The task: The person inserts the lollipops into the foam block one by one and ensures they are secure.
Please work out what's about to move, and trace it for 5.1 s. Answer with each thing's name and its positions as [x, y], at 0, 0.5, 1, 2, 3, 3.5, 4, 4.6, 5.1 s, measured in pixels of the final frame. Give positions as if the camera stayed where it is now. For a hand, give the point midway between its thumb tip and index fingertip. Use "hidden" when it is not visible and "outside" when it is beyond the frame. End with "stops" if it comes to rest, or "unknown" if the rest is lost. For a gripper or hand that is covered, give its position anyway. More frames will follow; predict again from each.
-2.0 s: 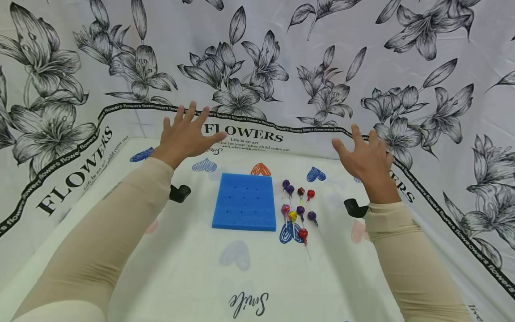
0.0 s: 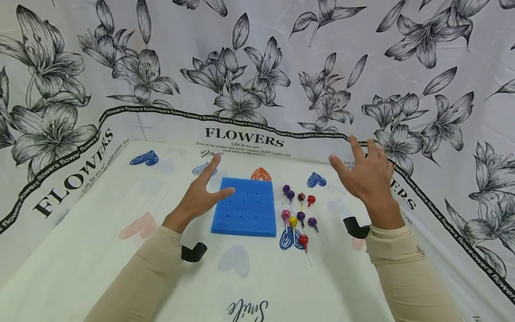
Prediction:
left hand: [220, 172] [222, 188] [223, 198] [224, 211] stops

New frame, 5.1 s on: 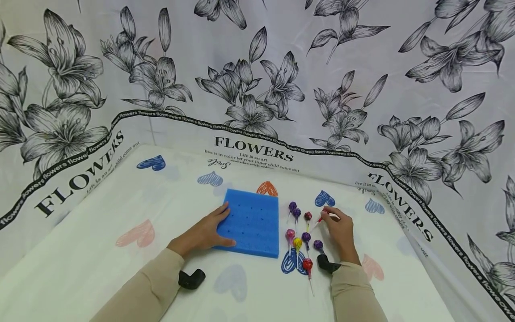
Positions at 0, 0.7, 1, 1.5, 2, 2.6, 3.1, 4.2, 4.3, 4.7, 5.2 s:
bright red lollipop: [323, 216] [343, 194] [352, 187] [345, 181] [310, 174] [262, 176] [250, 184] [242, 195] stops
right hand: [318, 211] [339, 192] [347, 187] [343, 182] [306, 174] [255, 175] [242, 185] [234, 195] [234, 196] [233, 196] [241, 190]

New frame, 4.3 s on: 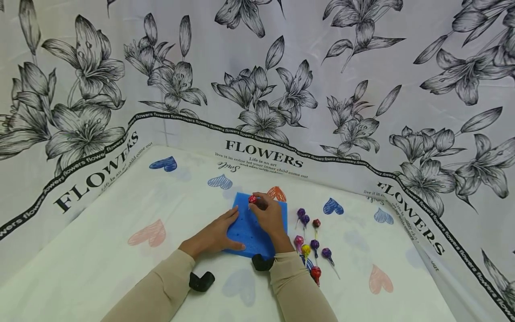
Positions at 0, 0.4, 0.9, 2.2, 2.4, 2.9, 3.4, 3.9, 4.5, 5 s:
dark red lollipop with yellow stick: [316, 224] [316, 224] [316, 224] [316, 224] [316, 224] [316, 224] [317, 222] [317, 221] [337, 207] [360, 194]
right hand: [245, 199] [244, 200] [252, 193] [347, 188] [338, 193] [320, 206] [315, 215] [314, 217] [332, 206] [357, 192]

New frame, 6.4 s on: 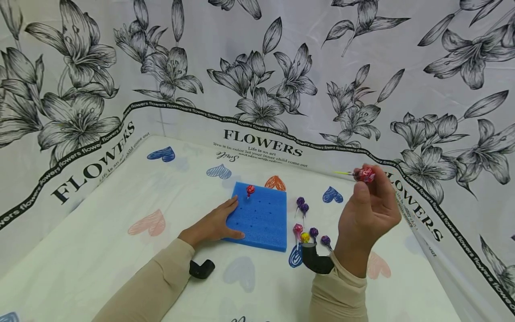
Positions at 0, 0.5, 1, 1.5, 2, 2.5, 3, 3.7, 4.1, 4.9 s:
dark red lollipop with yellow stick: [365, 174] [316, 166] [285, 170] [271, 179] [267, 185] [265, 187] [264, 189] [263, 190] stops
right hand: [364, 174] [313, 165] [280, 168] [267, 178] [262, 183] [260, 186] [258, 188] [259, 188] [271, 180] [312, 174]

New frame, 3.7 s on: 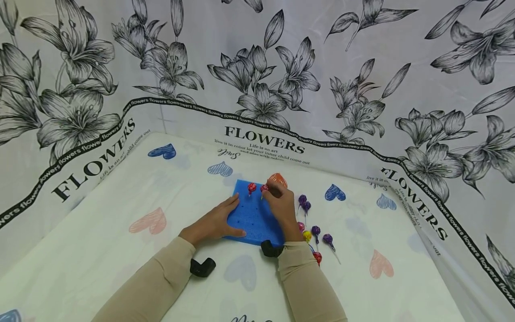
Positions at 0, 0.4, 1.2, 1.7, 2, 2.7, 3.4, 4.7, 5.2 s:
purple lollipop: [306, 206] [306, 206] [306, 206] [306, 206] [306, 206] [306, 206] [308, 206] [347, 184] [368, 176]
right hand: [260, 186] [272, 178] [314, 173] [327, 180] [319, 185] [308, 195] [303, 202] [343, 181] [364, 175]

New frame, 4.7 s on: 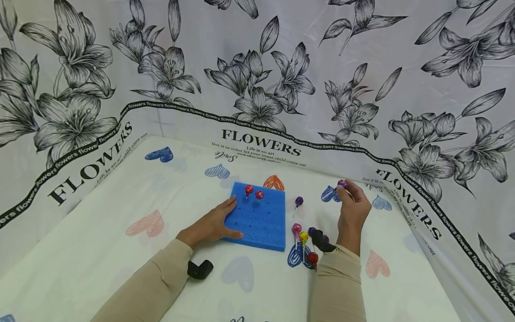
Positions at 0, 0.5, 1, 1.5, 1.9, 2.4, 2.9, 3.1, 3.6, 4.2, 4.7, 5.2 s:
purple lollipop: [342, 184] [361, 176] [361, 174] [356, 172] [346, 172] [330, 171] [320, 170] [318, 172] [309, 173] [292, 180] [280, 186] [277, 189]
right hand: [338, 182] [358, 175] [359, 173] [353, 173] [344, 172] [327, 170] [315, 170] [314, 170] [303, 173] [285, 179] [274, 185] [271, 188]

